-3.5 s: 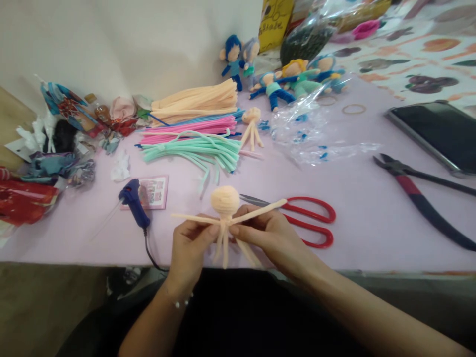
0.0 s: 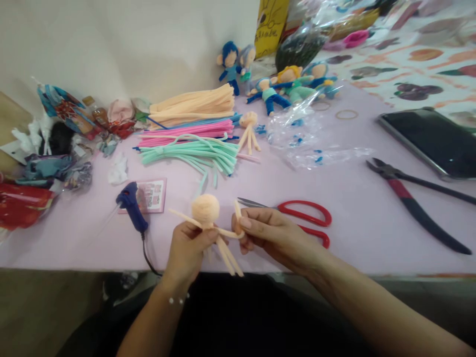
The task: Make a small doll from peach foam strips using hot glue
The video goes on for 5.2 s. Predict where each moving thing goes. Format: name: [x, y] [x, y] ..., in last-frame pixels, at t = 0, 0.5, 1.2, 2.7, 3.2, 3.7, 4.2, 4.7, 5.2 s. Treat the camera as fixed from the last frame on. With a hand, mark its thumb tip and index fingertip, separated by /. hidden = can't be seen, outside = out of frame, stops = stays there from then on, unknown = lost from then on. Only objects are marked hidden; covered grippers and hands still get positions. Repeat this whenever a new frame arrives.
right hand: [236, 220]/[237, 235] [233, 218]/[238, 218] [237, 227]/[226, 233] [240, 219]/[232, 223] [243, 216]/[235, 223] [246, 215]/[241, 223] [234, 222]/[230, 223] [234, 224]/[231, 228] [239, 218]/[238, 232]

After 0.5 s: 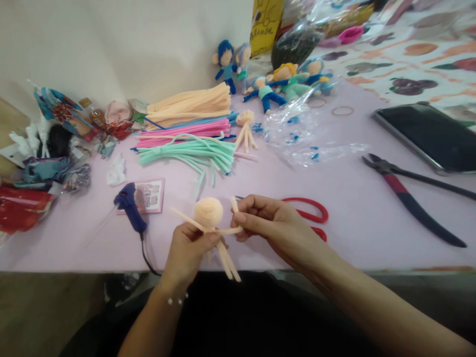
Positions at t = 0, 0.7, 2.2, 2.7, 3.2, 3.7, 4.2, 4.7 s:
left hand: [222, 231]/[217, 232] [219, 227]/[212, 225] [218, 223]/[211, 220] [221, 221]/[213, 219] [223, 225]/[217, 223] [225, 228]/[218, 223] [224, 223]/[220, 225] [220, 224]/[214, 226]
right hand: [229, 216]/[235, 216] [234, 225]/[223, 231] [236, 217]/[229, 221] [239, 214]/[232, 221] [243, 212]/[237, 221] [231, 220]/[227, 221] [230, 222]/[228, 226] [235, 217]/[235, 230]

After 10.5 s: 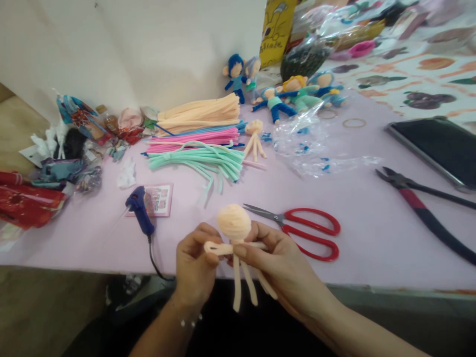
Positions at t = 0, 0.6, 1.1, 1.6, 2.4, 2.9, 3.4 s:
peach pipe-cleaner doll with large round head: [237, 245] [237, 245] [235, 245] [233, 240] [222, 235] [219, 230] [231, 231]
left hand: [214, 251]/[219, 246] [209, 242]/[212, 251] [226, 247]/[220, 248] [227, 245]/[223, 243] [223, 235]/[220, 238] [219, 226]/[217, 233] [228, 237]/[226, 228]
right hand: [227, 246]/[242, 244] [226, 245]/[244, 247] [225, 246]/[245, 246] [228, 239]/[240, 244] [233, 238]/[226, 232] [241, 230]/[235, 228] [236, 230]/[239, 238]

